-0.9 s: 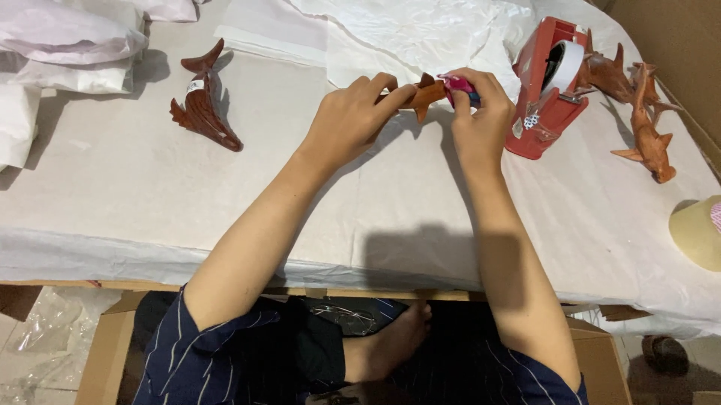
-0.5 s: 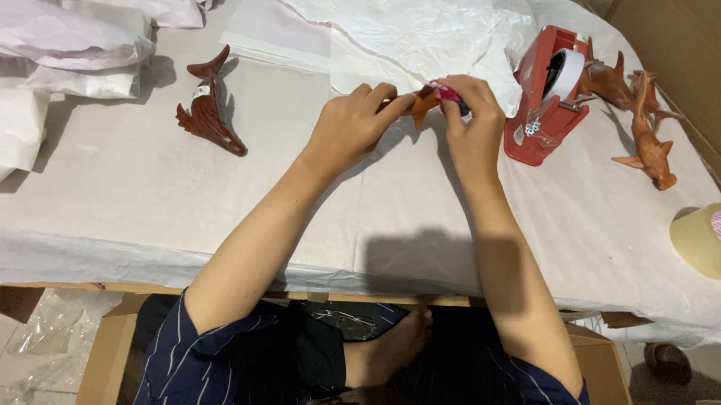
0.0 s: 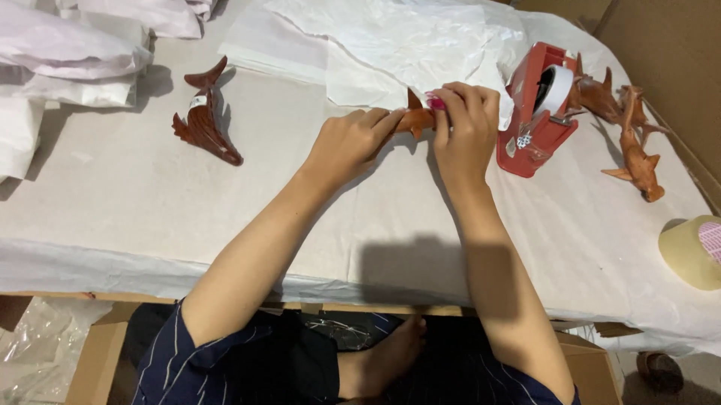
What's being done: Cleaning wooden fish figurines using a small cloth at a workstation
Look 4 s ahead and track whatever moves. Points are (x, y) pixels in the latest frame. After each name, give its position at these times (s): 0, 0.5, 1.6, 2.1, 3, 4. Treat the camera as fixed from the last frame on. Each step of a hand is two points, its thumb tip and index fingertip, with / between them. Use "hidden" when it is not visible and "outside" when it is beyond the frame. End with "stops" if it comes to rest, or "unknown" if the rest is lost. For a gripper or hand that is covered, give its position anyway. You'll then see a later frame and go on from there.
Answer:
light brown wooden shark figurine: (415, 119) (411, 133) (421, 151) (415, 152) (290, 34) (222, 96)
small pink and blue cloth: (438, 105) (429, 109) (447, 119) (432, 123) (470, 114) (447, 127)
left hand: (394, 134)/(400, 113) (400, 142)/(393, 128) (408, 157)/(412, 137) (401, 141)/(397, 133) (289, 70)/(285, 53) (295, 84)/(277, 96)
right hand: (434, 103)/(431, 97) (437, 106)/(427, 99) (428, 115)/(437, 108) (431, 120)/(426, 127) (471, 102)/(470, 114) (445, 115)/(460, 138)

